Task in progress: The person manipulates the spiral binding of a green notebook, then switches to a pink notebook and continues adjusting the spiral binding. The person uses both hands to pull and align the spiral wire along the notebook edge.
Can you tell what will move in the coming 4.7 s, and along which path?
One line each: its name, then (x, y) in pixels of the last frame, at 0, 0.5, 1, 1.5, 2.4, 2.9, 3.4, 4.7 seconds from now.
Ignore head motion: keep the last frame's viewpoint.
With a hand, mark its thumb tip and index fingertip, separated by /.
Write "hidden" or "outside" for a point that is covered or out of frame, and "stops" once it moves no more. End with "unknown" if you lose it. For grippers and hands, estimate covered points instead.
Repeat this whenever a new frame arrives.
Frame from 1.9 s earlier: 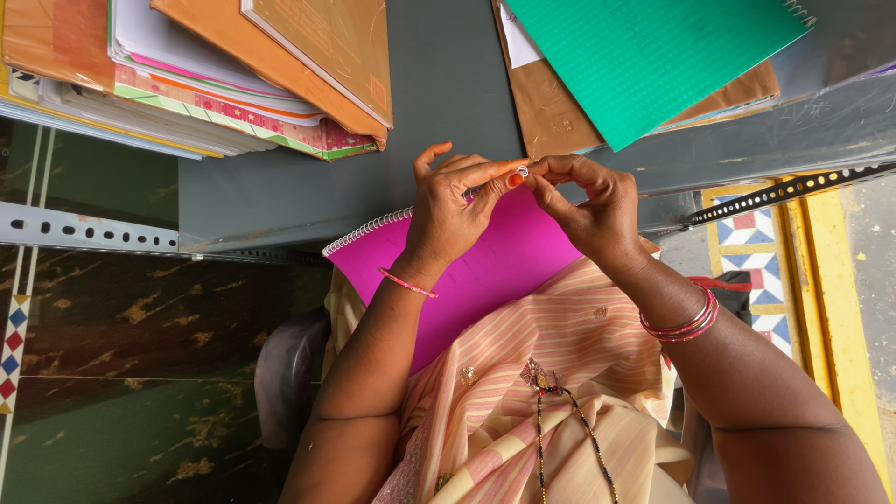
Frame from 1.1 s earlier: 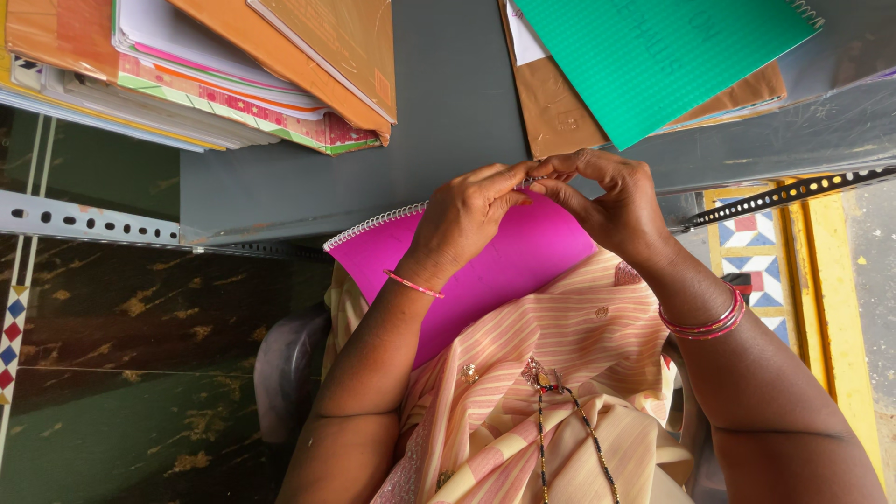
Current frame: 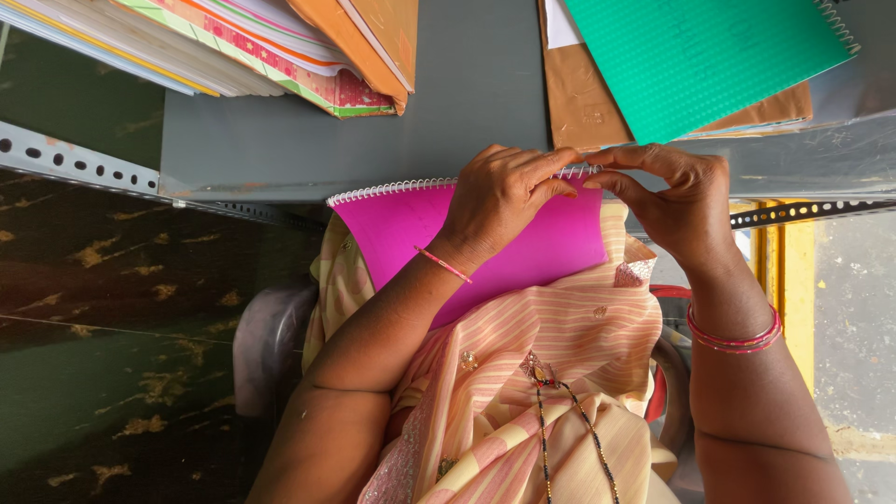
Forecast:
left hand: (571, 190)/(576, 154) (566, 182)/(573, 153) (562, 174)/(569, 152) (566, 173)/(580, 149) (568, 171)/(577, 144) (576, 174)/(575, 153) (579, 177)/(576, 154) (572, 175)/(580, 154)
right hand: (593, 177)/(596, 161) (598, 179)/(597, 156) (599, 173)/(591, 153) (591, 177)/(591, 155) (592, 172)/(591, 148) (591, 180)/(595, 141) (598, 171)/(591, 152) (605, 183)/(597, 166)

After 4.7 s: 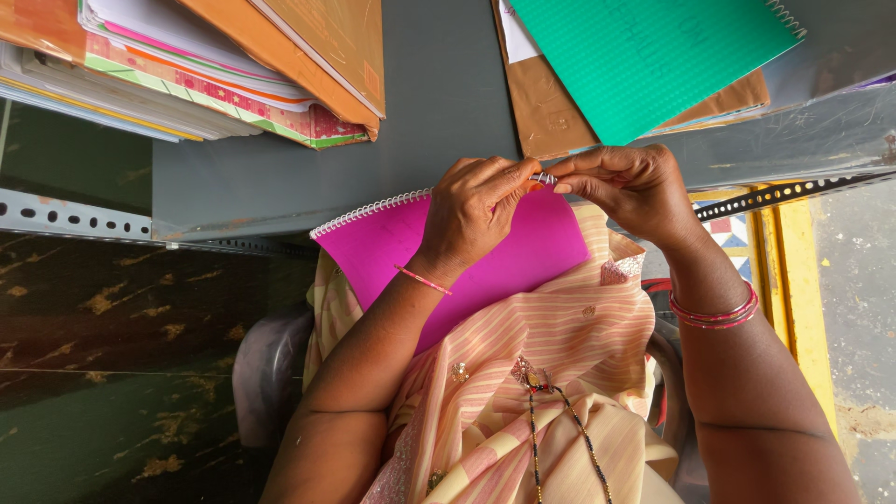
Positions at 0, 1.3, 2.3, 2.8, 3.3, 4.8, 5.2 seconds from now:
left hand: (530, 182)/(535, 162) (537, 183)/(533, 160) (529, 184)/(535, 168) (530, 188)/(521, 163) (530, 188)/(525, 175) (518, 191)/(518, 178) (511, 196)/(511, 168)
right hand: (566, 186)/(557, 170) (548, 191)/(545, 176) (546, 194)/(542, 177) (547, 194)/(547, 178) (552, 190)/(553, 179) stops

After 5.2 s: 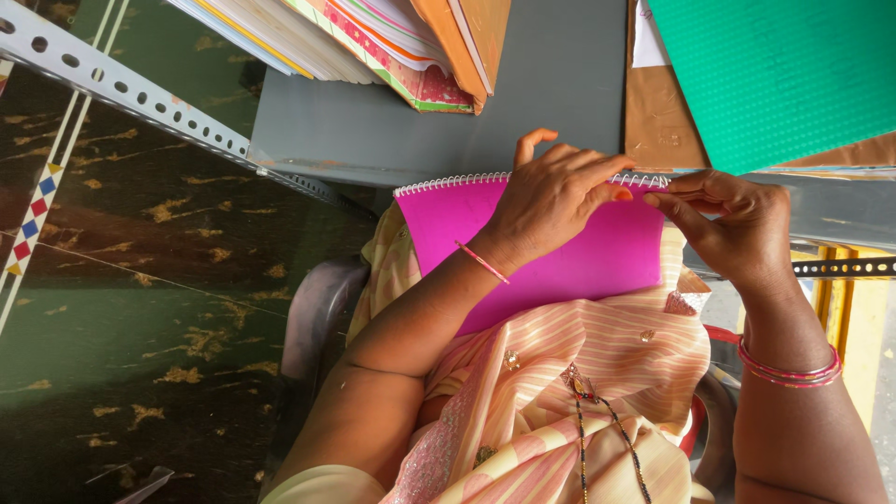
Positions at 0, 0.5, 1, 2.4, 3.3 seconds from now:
left hand: (619, 195)/(627, 168) (606, 192)/(615, 170) (616, 190)/(624, 176) (639, 195)/(639, 181) (652, 197)/(649, 187)

